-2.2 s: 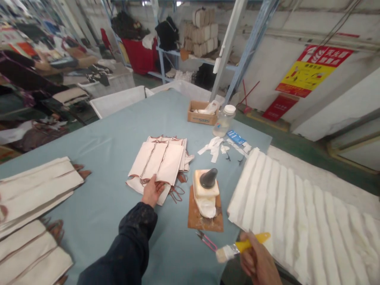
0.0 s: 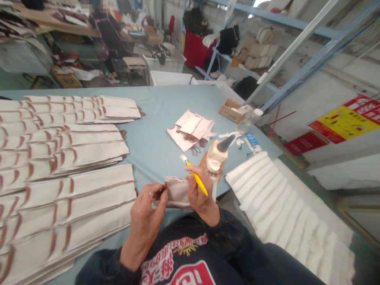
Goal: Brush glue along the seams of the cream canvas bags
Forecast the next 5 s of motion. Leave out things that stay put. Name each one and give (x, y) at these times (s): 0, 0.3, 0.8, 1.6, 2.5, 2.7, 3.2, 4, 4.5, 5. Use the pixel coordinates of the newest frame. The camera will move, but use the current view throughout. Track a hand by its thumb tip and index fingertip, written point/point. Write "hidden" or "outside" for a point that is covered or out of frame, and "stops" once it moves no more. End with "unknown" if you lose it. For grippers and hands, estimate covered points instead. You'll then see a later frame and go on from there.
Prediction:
yellow-handled glue brush: (194, 175) (195, 175) (204, 181) (219, 189) (222, 204) (225, 195) (198, 215) (218, 200) (240, 225) (221, 199)
cream canvas bag with brown trim: (180, 192) (184, 192) (205, 205) (219, 207) (210, 196) (212, 196) (199, 184) (181, 192) (188, 189) (187, 187)
left hand: (164, 191)/(165, 191) (166, 191)/(166, 187) (185, 206)/(187, 210) (189, 199)/(187, 199) (185, 193)/(180, 189) (186, 191)/(176, 194) (185, 193)/(178, 201) (172, 202)/(174, 220) (171, 205)/(175, 219) (170, 205)/(174, 219)
right hand: (189, 176)/(183, 170) (190, 177)/(185, 171) (201, 185)/(192, 177) (213, 187)/(201, 191) (214, 208)/(201, 205) (220, 197)/(208, 196) (189, 216)/(180, 211) (206, 194)/(199, 200) (222, 220)/(208, 224) (208, 198)/(198, 202)

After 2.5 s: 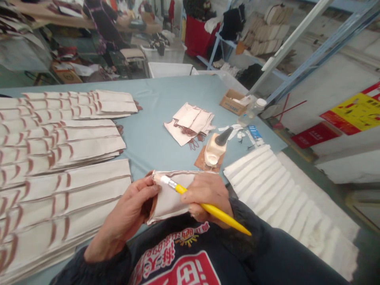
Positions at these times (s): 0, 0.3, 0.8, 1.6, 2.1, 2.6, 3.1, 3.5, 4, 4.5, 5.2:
yellow-handled glue brush: (199, 202) (206, 191) (175, 213) (199, 196) (215, 225) (204, 196) (194, 198) (196, 195) (197, 178) (201, 172) (189, 175)
cream canvas bag with brown trim: (177, 194) (176, 194) (170, 180) (154, 184) (166, 181) (168, 179) (169, 178) (172, 178) (168, 184) (171, 181) (168, 205)
left hand: (168, 189)/(165, 185) (167, 187)/(160, 189) (169, 189)/(163, 197) (158, 198)/(158, 215) (157, 201)/(161, 214) (157, 200)/(160, 214) (158, 199)/(160, 212) (161, 198)/(165, 210) (162, 200)/(165, 214) (161, 203)/(162, 216) (159, 199)/(163, 191)
right hand: (188, 206)/(179, 202) (200, 194)/(189, 192) (162, 214)/(158, 208) (185, 190)/(180, 196) (194, 219)/(184, 222) (189, 195)/(181, 198) (191, 187)/(183, 196) (191, 192)/(183, 197) (199, 160)/(192, 176) (199, 160)/(193, 175) (187, 170)/(179, 177)

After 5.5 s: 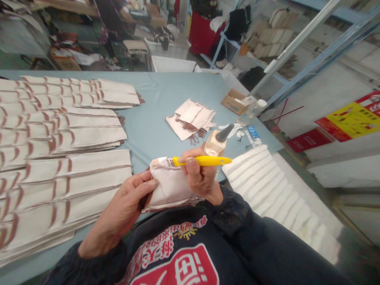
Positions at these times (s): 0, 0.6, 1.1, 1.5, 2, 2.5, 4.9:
yellow-handled glue brush: (193, 162) (181, 155) (202, 134) (203, 165) (196, 186) (196, 176) (184, 153)
cream canvas bag with brown trim: (173, 186) (170, 185) (183, 171) (164, 188) (160, 173) (163, 167) (167, 173)
left hand: (167, 183)/(168, 179) (167, 179)/(168, 178) (165, 186)/(168, 193) (150, 192)/(148, 205) (154, 188)/(152, 201) (160, 183)/(160, 192) (162, 173)/(163, 165)
right hand: (189, 166)/(179, 166) (179, 153)/(172, 152) (198, 126)/(190, 134) (202, 157)/(191, 164) (183, 182)/(176, 191) (182, 176)/(175, 182) (179, 145)/(173, 152)

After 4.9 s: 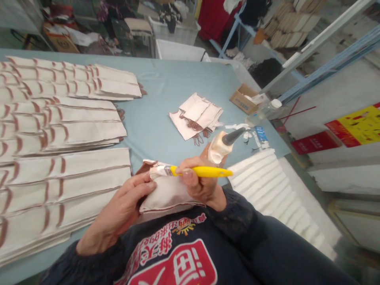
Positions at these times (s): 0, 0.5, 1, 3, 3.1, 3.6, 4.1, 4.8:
yellow-handled glue brush: (191, 171) (180, 157) (191, 149) hidden (200, 197) (208, 187) (193, 183) (182, 167)
cream canvas bag with brown trim: (170, 192) (167, 186) (172, 178) (164, 190) (167, 190) (169, 202) (169, 205) (168, 199)
left hand: (164, 193)/(165, 181) (165, 180)/(169, 172) (167, 195)/(171, 197) (160, 189)/(162, 186) (154, 188)/(159, 179) (158, 194)/(166, 183) (158, 203)/(164, 185) (161, 196)/(166, 181)
right hand: (187, 163)/(178, 167) (176, 158)/(169, 156) (188, 146)/(182, 146) unknown

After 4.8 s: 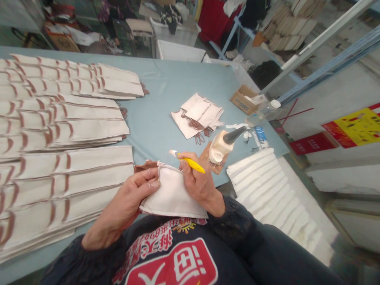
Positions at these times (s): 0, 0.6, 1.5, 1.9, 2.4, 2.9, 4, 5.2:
yellow-handled glue brush: (187, 162) (199, 150) (201, 199) (192, 208) (193, 185) (187, 203) (206, 180) (194, 170)
cream canvas bag with brown trim: (175, 192) (181, 181) (167, 183) (168, 181) (166, 180) (169, 181) (177, 182) (177, 193)
left hand: (169, 187)/(172, 175) (169, 198)/(175, 205) (162, 198)/(167, 204) (159, 194)/(166, 201) (155, 193)/(159, 203) (161, 192)/(172, 193) (169, 185)/(174, 177) (167, 187)/(173, 184)
right hand: (183, 161)/(177, 159) (197, 146)/(191, 151) (188, 208)/(178, 209) (181, 221)/(173, 218) (184, 187)/(174, 192) (181, 208)/(170, 210) (208, 174)/(195, 183) (191, 162)/(183, 170)

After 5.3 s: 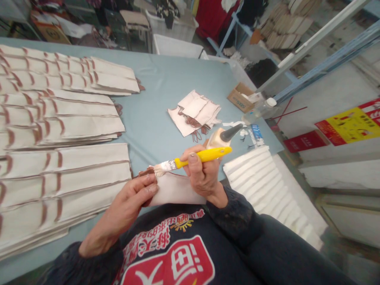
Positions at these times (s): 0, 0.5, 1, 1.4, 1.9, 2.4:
yellow-handled glue brush: (192, 159) (196, 153) (195, 163) (196, 150) (213, 151) (210, 149)
cream canvas bag with brown trim: (175, 189) (174, 181) (167, 175) (167, 177) (156, 181) (111, 164)
left hand: (163, 185)/(169, 183) (158, 179)/(161, 175) (151, 171)/(152, 166) (150, 173)/(151, 172) (132, 178)/(134, 186) (87, 193)/(113, 186)
right hand: (190, 158)/(181, 164) (190, 152)/(183, 149) (196, 164)/(183, 164) (201, 143)/(186, 150) (213, 144)/(206, 149) (208, 142)/(205, 147)

